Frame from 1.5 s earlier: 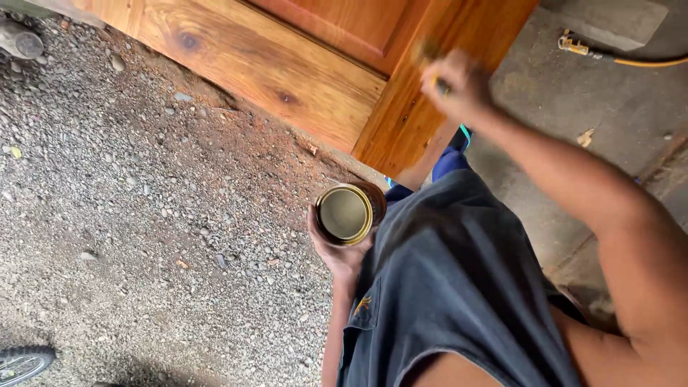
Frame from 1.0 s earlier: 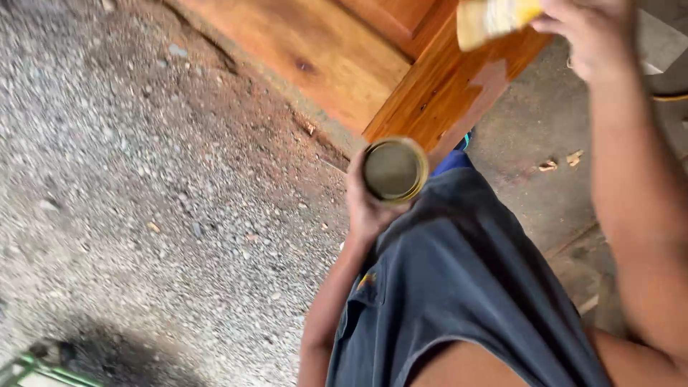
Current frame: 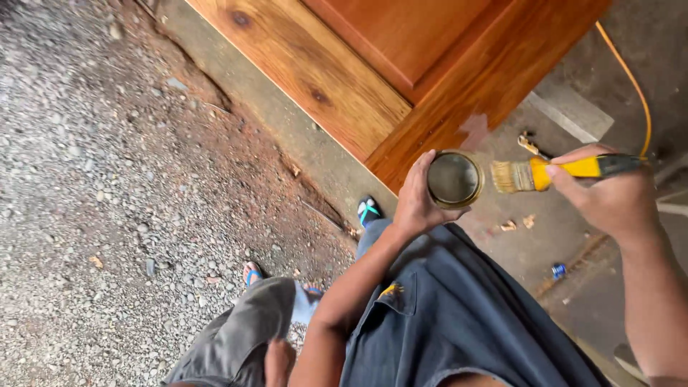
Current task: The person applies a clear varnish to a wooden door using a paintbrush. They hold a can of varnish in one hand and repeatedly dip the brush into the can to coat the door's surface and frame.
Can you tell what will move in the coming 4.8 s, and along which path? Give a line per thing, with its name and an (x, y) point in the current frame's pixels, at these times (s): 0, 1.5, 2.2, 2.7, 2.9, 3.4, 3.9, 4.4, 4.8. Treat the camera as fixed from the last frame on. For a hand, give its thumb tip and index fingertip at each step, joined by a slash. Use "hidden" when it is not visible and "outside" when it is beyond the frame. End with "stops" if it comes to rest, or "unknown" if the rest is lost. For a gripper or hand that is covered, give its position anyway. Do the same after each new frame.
open varnish can: (454, 180) (385, 221) (383, 209) (391, 223) (399, 219) (418, 209) (417, 213) (410, 212) (419, 210)
yellow-handled paintbrush: (559, 172) (471, 158) (428, 212) hidden hidden hidden hidden hidden (517, 201)
left hand: (465, 210)/(433, 152) (408, 241)/(347, 210) (409, 231)/(346, 198) (429, 231)/(364, 195) (438, 237)/(375, 199) (446, 231)/(388, 190) (443, 238)/(385, 196) (438, 236)/(381, 196) (445, 237)/(389, 192)
right hand: (552, 163)/(557, 162) (471, 164)/(471, 166) (428, 228)/(426, 216) (431, 241)/(427, 233) (442, 228)/(439, 220) (470, 213)/(468, 208) (466, 216)/(466, 212) (498, 205)/(501, 204) (514, 202)/(521, 198)

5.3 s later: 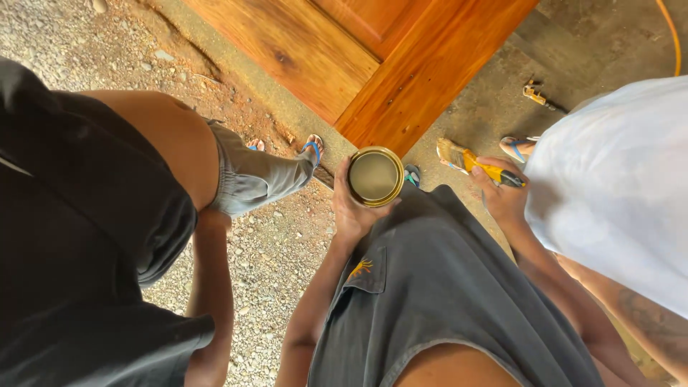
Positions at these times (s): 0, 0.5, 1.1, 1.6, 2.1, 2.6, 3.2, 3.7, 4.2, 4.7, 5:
open varnish can: (375, 176) (415, 164) (483, 164) (633, 170) outside outside outside outside outside outside outside
yellow-handled paintbrush: (480, 164) (515, 142) (521, 160) outside outside outside outside outside outside outside outside
left hand: (400, 204)/(345, 158) (429, 197)/(393, 137) (490, 200)/(475, 130) (641, 210)/(629, 134) outside outside outside outside outside outside outside
right hand: (474, 166)/(480, 160) (508, 146)/(511, 136) (502, 167)/(511, 155) outside outside outside outside outside outside outside outside

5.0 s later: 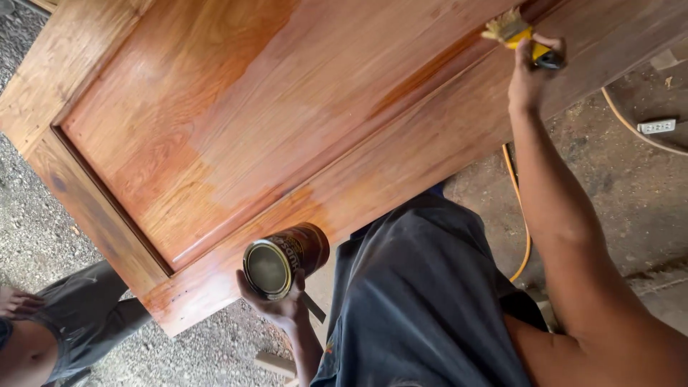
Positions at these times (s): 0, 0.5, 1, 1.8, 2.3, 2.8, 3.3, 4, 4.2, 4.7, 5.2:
open varnish can: (283, 260) (299, 245) (267, 264) (212, 298) (221, 291) (227, 293) (232, 285) (274, 244) (279, 243) (303, 229) (300, 230)
yellow-handled paintbrush: (522, 41) (468, 76) (414, 105) (249, 227) (227, 202) (265, 177) (368, 104) (345, 132) (409, 81) (297, 232) (290, 244)
left hand: (300, 270)/(239, 273) (321, 258)/(253, 255) (290, 277)/(225, 273) (233, 304)/(176, 304) (239, 297)/(194, 299) (248, 295)/(203, 300) (256, 290)/(208, 290) (299, 259)/(248, 242) (303, 252)/(251, 233) (329, 253)/(279, 212) (327, 254)/(275, 216)
right hand: (515, 47)/(533, 46) (460, 85)/(469, 85) (408, 113)/(422, 120) (249, 221)/(254, 215) (233, 200)/(226, 199) (262, 186)/(268, 179) (369, 109)/(366, 104) (352, 133)/(344, 126) (407, 82)/(401, 80) (296, 233)/(293, 227) (286, 240)/(288, 238)

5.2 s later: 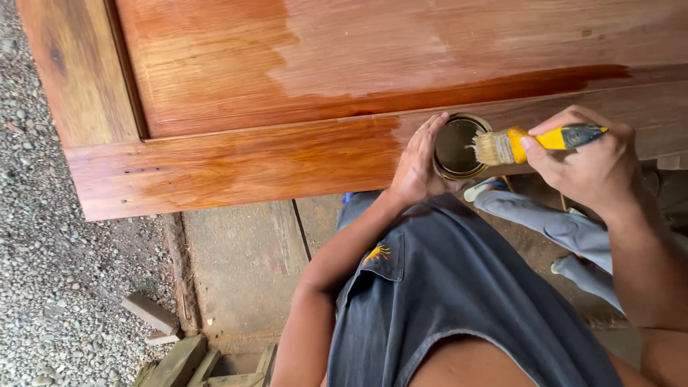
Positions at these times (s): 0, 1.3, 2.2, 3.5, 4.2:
open varnish can: (462, 146) (358, 169) (370, 158) (372, 166) (367, 165)
yellow-handled paintbrush: (535, 142) (462, 93) (435, 54) (559, 19) (452, 33)
left hand: (470, 184)/(445, 117) (378, 190)/(311, 152) (392, 179)/(322, 139) (395, 187)/(326, 154) (390, 186)/(322, 153)
right hand: (528, 137)/(542, 134) (468, 95)/(471, 90) (441, 59)/(445, 53) (545, 24)/(550, 19) (464, 28)/(463, 26)

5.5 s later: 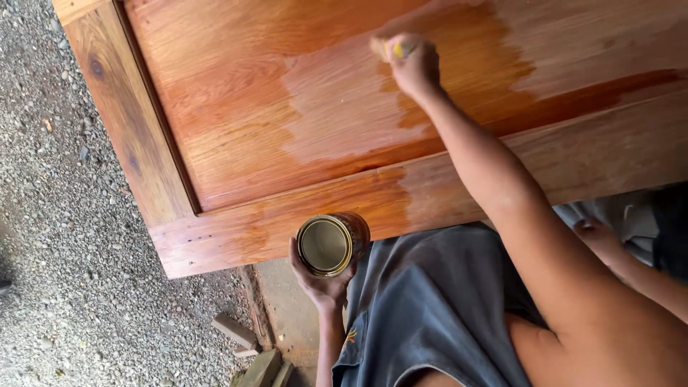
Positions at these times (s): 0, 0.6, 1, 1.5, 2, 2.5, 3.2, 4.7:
open varnish can: (330, 243) (341, 235) (392, 233) (418, 257) (420, 255) (321, 245) (231, 215) (199, 241)
yellow-handled paintbrush: (393, 49) outside (470, 180) (445, 268) (503, 281) (435, 184) (366, 158) (332, 160)
left hand: (354, 256)/(290, 241) (370, 252)/(305, 228) (409, 260)/(368, 208) (428, 285)/(400, 230) (432, 284)/(393, 229) (351, 267)/(292, 230) (253, 232)/(194, 203) (221, 250)/(166, 236)
right hand: (406, 50)/(399, 47) outside (473, 173)/(473, 170) (441, 269)/(449, 262) (496, 268)/(501, 269) (433, 181)/(440, 174) (371, 161)/(373, 157) (329, 164)/(329, 158)

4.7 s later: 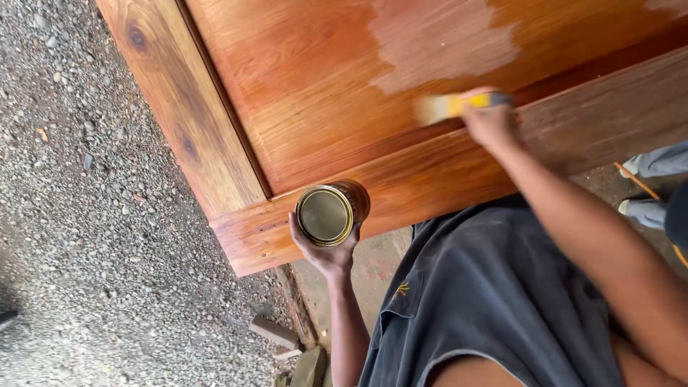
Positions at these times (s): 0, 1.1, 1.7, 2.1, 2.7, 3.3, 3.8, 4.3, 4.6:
open varnish can: (330, 213) (463, 161) (419, 164) (371, 193) (355, 199) (343, 196) (359, 185) (398, 190) (433, 173)
yellow-handled paintbrush: (460, 105) (495, 147) (521, 72) (508, 45) (370, 114) (442, 74) (558, 50) outside (484, 83)
left hand: (360, 221)/(288, 212) (484, 191)/(434, 137) (445, 188)/(386, 148) (400, 209)/(335, 181) (384, 214)/(316, 194) (371, 208)/(305, 188) (387, 201)/(318, 172) (429, 210)/(363, 177) (458, 196)/(404, 153)
right hand: (455, 111)/(457, 104) (480, 149)/(483, 142) (519, 71)/(524, 63) (494, 58)/(497, 51) (378, 121)/(377, 118) (444, 85)/(449, 76) (545, 60)/(549, 49) (592, 9)/(590, 5) (489, 78)/(488, 75)

